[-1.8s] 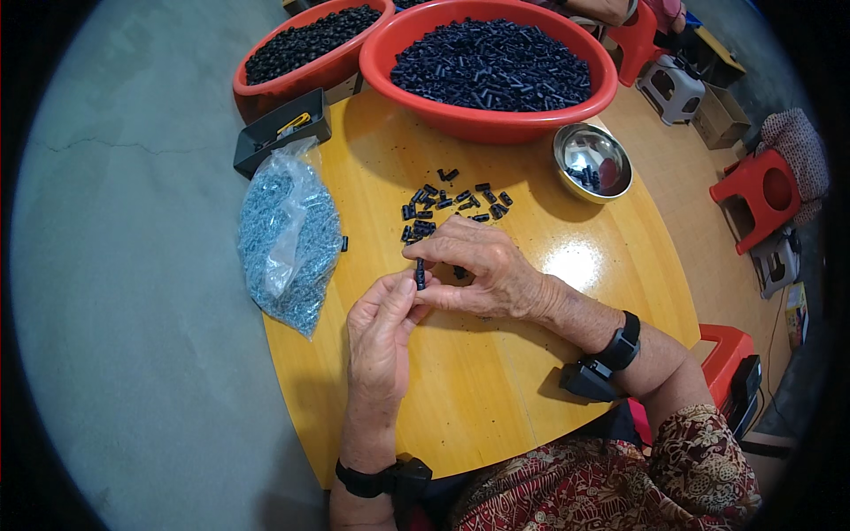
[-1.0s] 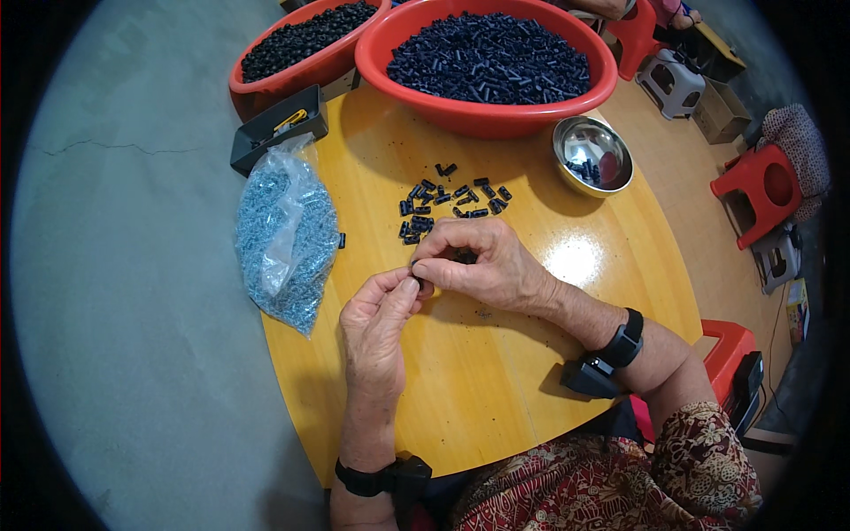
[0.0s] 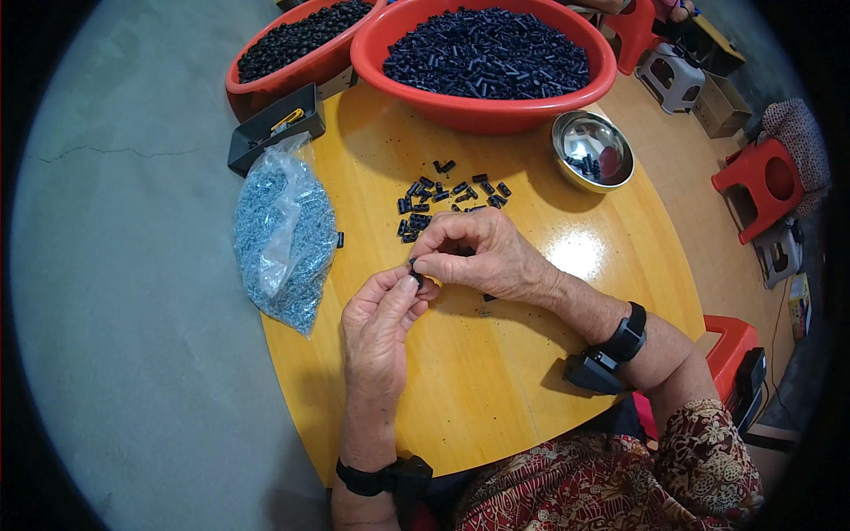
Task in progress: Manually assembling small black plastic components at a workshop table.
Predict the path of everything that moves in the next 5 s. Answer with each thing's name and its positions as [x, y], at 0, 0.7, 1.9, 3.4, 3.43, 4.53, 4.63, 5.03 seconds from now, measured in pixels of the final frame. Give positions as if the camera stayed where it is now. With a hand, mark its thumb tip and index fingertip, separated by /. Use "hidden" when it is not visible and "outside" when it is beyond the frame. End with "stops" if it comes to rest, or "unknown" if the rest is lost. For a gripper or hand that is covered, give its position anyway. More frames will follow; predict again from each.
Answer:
left hand: [406, 281]/[416, 270] [412, 281]/[415, 271] [409, 282]/[411, 271] [401, 281]/[410, 268] [401, 281]/[410, 269] [397, 276]/[423, 273] [388, 275]/[417, 272] [399, 280]/[421, 276]
right hand: [423, 267]/[421, 266] [423, 267]/[417, 263] [425, 258]/[420, 256] [419, 294]/[407, 251] [420, 293]/[408, 252] [424, 294]/[427, 264] stops

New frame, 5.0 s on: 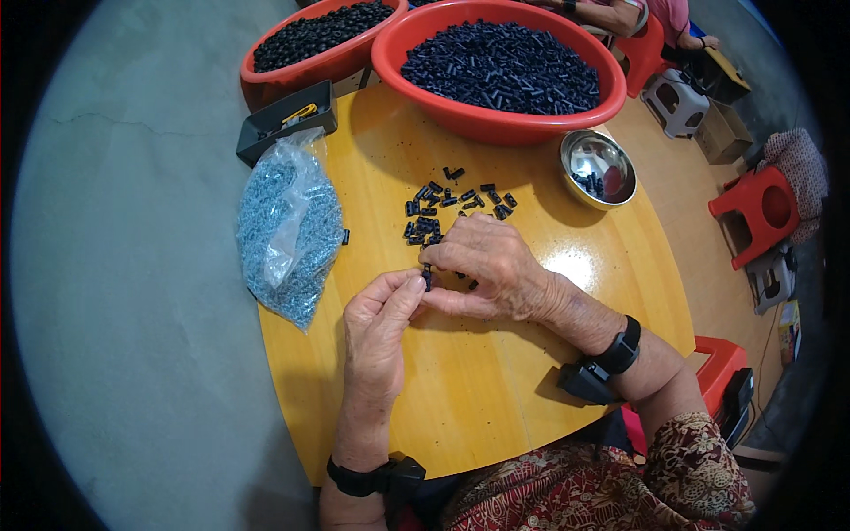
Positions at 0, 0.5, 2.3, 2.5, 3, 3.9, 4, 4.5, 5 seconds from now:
left hand: [404, 280]/[426, 277] [414, 282]/[433, 284] [414, 280]/[432, 278] [411, 281]/[429, 277] [411, 282]/[432, 282] [424, 292]/[441, 296] [427, 290]/[441, 296] [425, 287]/[442, 292] [432, 293]/[445, 301]
right hand: [428, 294]/[431, 261] [431, 290]/[438, 273] [428, 295]/[432, 266] [429, 295]/[433, 266] [427, 298]/[435, 271] [432, 301]/[447, 280] [431, 301]/[449, 281] [431, 296]/[452, 280] [442, 299]/[460, 286]

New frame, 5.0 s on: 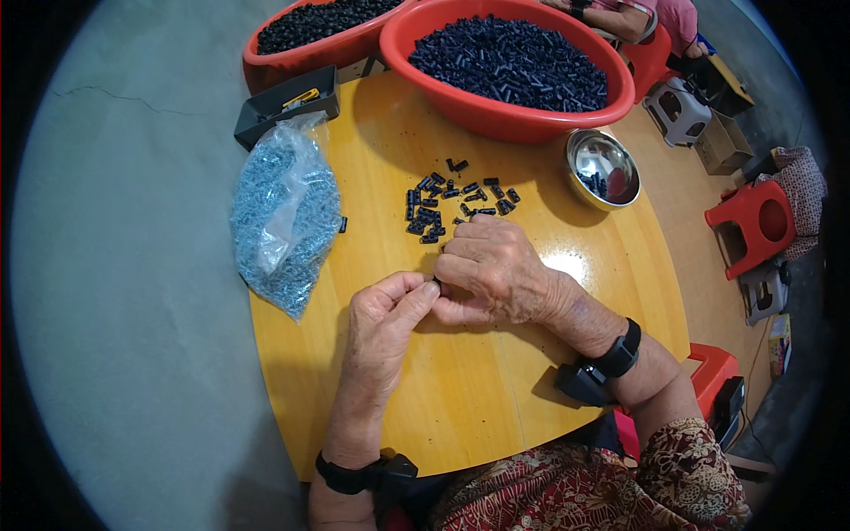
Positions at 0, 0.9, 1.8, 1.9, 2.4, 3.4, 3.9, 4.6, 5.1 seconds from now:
small black plastic component: [437, 283] hidden [417, 305] [432, 280] [443, 274] [535, 184] hidden hidden hidden
left hand: [432, 287]/[444, 296] [418, 258]/[441, 239] [380, 262]/[423, 242] [361, 259]/[409, 240] [386, 258]/[423, 248] [400, 259]/[413, 250] [406, 263]/[415, 252] [418, 258]/[427, 247] [422, 257]/[432, 248]
right hand: [441, 293]/[460, 280] [423, 326]/[429, 294] [417, 319]/[438, 295] [424, 296]/[453, 279] [431, 285]/[462, 280] [530, 196]/[547, 186] [609, 208]/[616, 198] unknown

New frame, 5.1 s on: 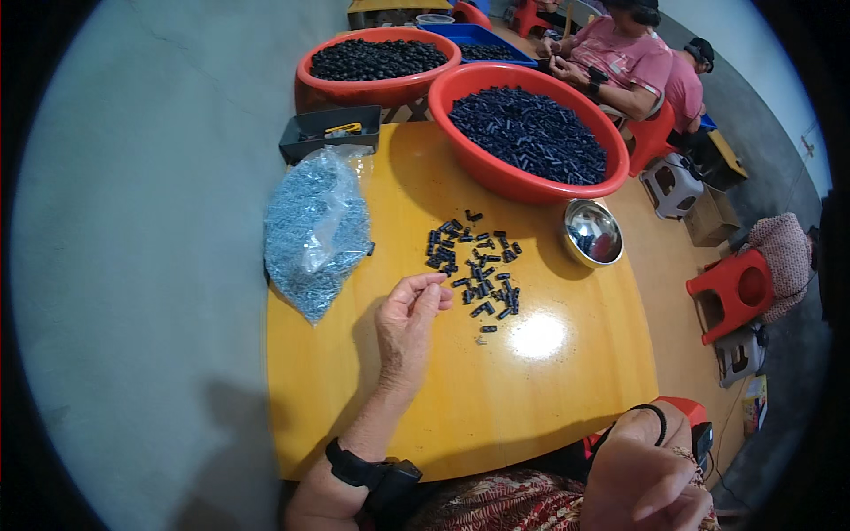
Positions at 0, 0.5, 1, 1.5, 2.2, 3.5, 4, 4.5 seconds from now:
clear plastic bag of small silvery-blue parts: [317, 231] [316, 218] [310, 219] [312, 214] [317, 224] [309, 218] [314, 221] [312, 230]
left hand: [435, 286]/[443, 281] [318, 258]/[294, 236] [346, 263]/[339, 255] [341, 262]/[334, 262] [379, 267]/[366, 247] [293, 251]/[300, 256] [303, 250]/[309, 259] [302, 251]/[274, 234]
right hand: outside [392, 249]/[375, 231] [330, 194]/[326, 182] [350, 177]/[353, 170] [363, 218]/[353, 207] [339, 262]/[328, 226] [324, 175]/[328, 183] [290, 197]/[306, 194]

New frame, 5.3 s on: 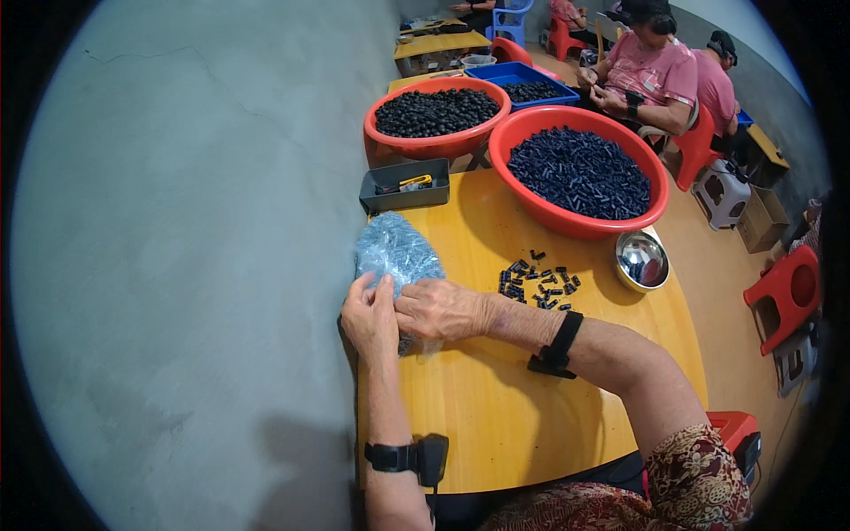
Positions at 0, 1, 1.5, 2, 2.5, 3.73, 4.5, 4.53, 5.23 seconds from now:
left hand: [377, 280]/[370, 280] [360, 220]/[369, 228] [394, 264]/[391, 273] [381, 261]/[392, 271] [381, 255]/[392, 263] [404, 258]/[406, 275] [383, 266]/[392, 277] [381, 266]/[390, 277] [377, 242]/[386, 252]
right hand: [413, 328]/[411, 317] [393, 233]/[397, 236] [403, 217]/[405, 222] [405, 243]/[408, 247] [407, 246]/[412, 255] [403, 259]/[412, 267] [405, 281]/[419, 301] [405, 280]/[419, 301] [400, 244]/[418, 269]

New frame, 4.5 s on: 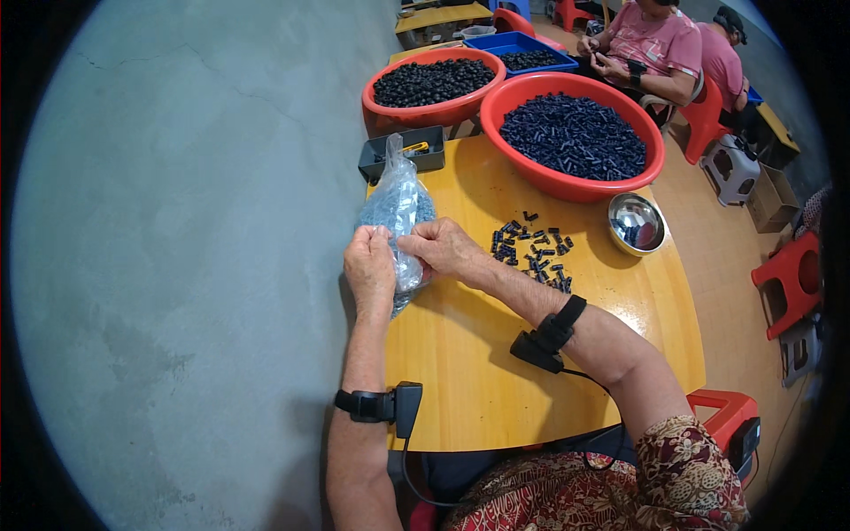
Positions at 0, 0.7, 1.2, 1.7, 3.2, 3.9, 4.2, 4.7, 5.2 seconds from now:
left hand: [379, 228]/[388, 238] [373, 204]/[382, 214] [374, 200]/[368, 206] [372, 228]/[377, 237] [386, 221]/[390, 232] [392, 225]/[390, 239] [383, 222]/[383, 235] [386, 213]/[376, 216] [360, 223]/[365, 226]
right hand: [401, 240]/[415, 260] [394, 205]/[412, 228] [382, 198]/[400, 212] [409, 208]/[424, 222] [410, 234]/[424, 250] [406, 241]/[417, 258] [406, 241]/[417, 258] [408, 279]/[417, 276] [406, 302]/[416, 292]

